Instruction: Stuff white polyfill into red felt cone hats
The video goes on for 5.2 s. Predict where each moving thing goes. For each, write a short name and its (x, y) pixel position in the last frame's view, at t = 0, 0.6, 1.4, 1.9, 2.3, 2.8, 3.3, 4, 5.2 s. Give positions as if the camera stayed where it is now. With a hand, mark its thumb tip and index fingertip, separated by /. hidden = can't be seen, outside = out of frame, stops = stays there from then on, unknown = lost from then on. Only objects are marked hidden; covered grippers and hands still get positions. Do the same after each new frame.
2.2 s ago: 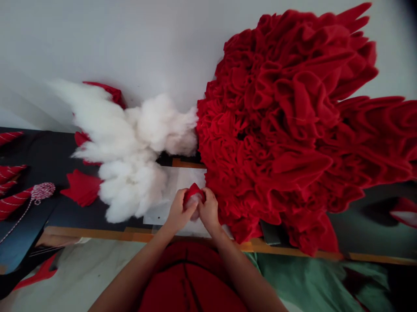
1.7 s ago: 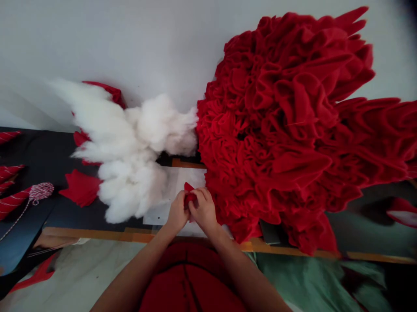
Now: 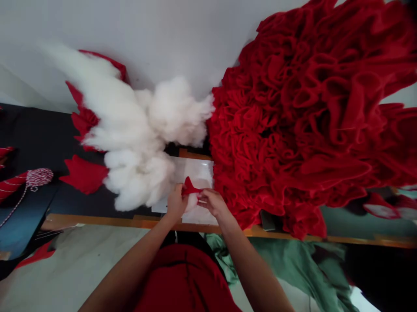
red felt cone hat with white stuffing: (191, 190) (191, 195) (193, 196) (199, 196) (196, 194) (197, 194) (197, 196) (201, 193) (204, 192)
left hand: (184, 196)/(187, 190) (187, 194)/(185, 189) (190, 200)/(192, 187) (193, 200)/(194, 188) (190, 192)/(193, 186) (192, 193)/(194, 190) (194, 198)/(195, 193) (191, 197)/(193, 189) (192, 201)/(196, 190)
right hand: (201, 191)/(200, 193) (200, 200)/(198, 192) (203, 203)/(200, 185) (208, 201)/(205, 188) (204, 198)/(204, 189) (201, 200)/(203, 193) (201, 203)/(201, 192) (208, 202)/(209, 195) (215, 200)/(216, 195)

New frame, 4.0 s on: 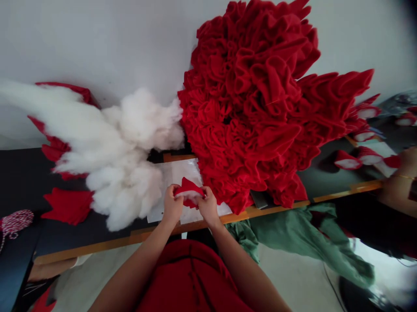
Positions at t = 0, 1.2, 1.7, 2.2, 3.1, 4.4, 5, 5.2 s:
red felt cone hat with white stuffing: (189, 191) (191, 189) (184, 189) (194, 191) (181, 188) (176, 187) stops
left hand: (181, 197)/(180, 189) (181, 200)/(182, 188) (177, 199)/(177, 189) (188, 203)/(184, 190) (173, 179)/(182, 178) (175, 182)/(180, 173) (176, 188)/(180, 172) (175, 190)/(180, 172)
right hand: (197, 197)/(197, 191) (202, 194)/(202, 188) (195, 200)/(196, 192) (204, 201)/(203, 191) (197, 198)/(200, 190) (186, 207)/(180, 198) (180, 212)/(176, 191) (180, 213)/(173, 192)

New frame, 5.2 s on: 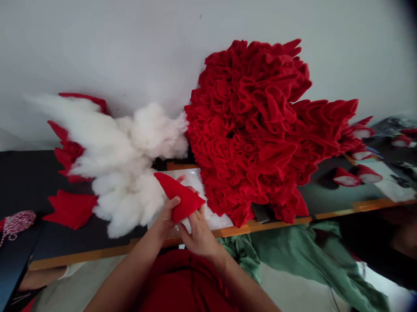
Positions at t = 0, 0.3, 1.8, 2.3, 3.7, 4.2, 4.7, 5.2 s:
red felt cone hat with white stuffing: (183, 197) (185, 198) (189, 202) (189, 207) (188, 208) (190, 207) (190, 207) (194, 209)
left hand: (182, 197)/(186, 180) (186, 202)/(190, 182) (188, 200)/(189, 194) (189, 203)/(188, 197) (183, 198)/(187, 198) (198, 216)/(186, 192) (192, 209)/(187, 194) (190, 210)/(189, 198)
right hand: (184, 220)/(180, 199) (186, 223)/(182, 201) (197, 223)/(189, 209) (205, 219)/(202, 205) (198, 217)/(197, 205) (193, 221)/(185, 209) (189, 225)/(183, 206) (198, 226)/(191, 209)

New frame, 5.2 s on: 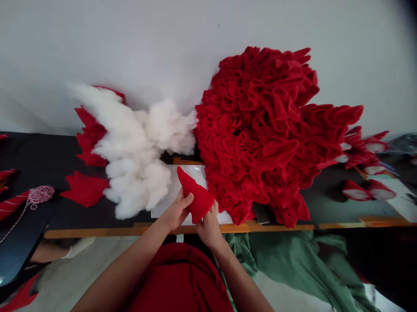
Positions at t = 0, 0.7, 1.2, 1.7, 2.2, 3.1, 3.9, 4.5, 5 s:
red felt cone hat with white stuffing: (197, 195) (194, 195) (192, 195) (184, 194) (186, 193) (125, 215) (155, 175) (162, 174) (161, 177)
small tuft of white polyfill: hidden hidden hidden hidden hidden hidden (195, 169) (172, 169) (164, 178)
left hand: (193, 194)/(193, 185) (195, 194)/(192, 186) (193, 194)/(192, 187) (179, 182)/(188, 188) (176, 181)/(187, 184) (104, 203)/(117, 194) (144, 165)/(151, 165) (156, 165)/(167, 167) unknown
right hand: (199, 213)/(194, 195) (195, 214)/(191, 195) (191, 217)/(186, 198) (199, 212)/(192, 201) (195, 208)/(186, 199) (160, 185)/(160, 171) (194, 169)/(197, 169) (170, 181)/(160, 176) (166, 191)/(156, 182)

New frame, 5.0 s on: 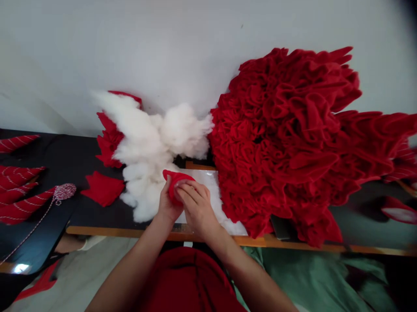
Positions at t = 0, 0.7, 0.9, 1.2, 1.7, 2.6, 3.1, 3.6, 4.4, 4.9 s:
red felt cone hat with white stuffing: (178, 185) (190, 188) (191, 182) (188, 182) (196, 181) (186, 190) (183, 193) (182, 196) (171, 205) (167, 202)
right hand: (182, 199)/(173, 189) (200, 185)/(196, 179) (204, 186)/(200, 180) (201, 193)/(197, 183) (206, 192)/(203, 185) (197, 211)/(192, 201) (192, 216)/(190, 198) (192, 209)/(185, 193) (177, 214)/(174, 203) (166, 209)/(164, 192)

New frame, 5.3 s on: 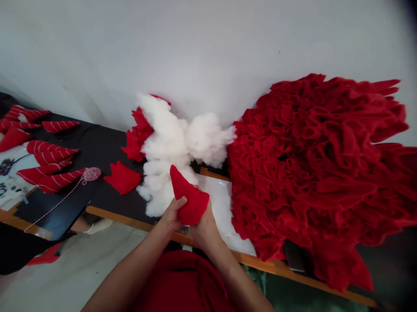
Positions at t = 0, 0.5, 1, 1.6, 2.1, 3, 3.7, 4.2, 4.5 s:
red felt cone hat with white stuffing: (189, 197) (187, 195) (185, 189) (188, 195) (187, 195) (186, 195) (188, 196) (194, 197) (192, 195)
left hand: (186, 197)/(193, 189) (182, 195)/(191, 186) (180, 188)/(189, 182) (181, 190)/(191, 183) (181, 192)/(189, 184) (176, 193)/(188, 183) (180, 188)/(188, 178) (189, 195)/(190, 176) (188, 189)/(188, 179)

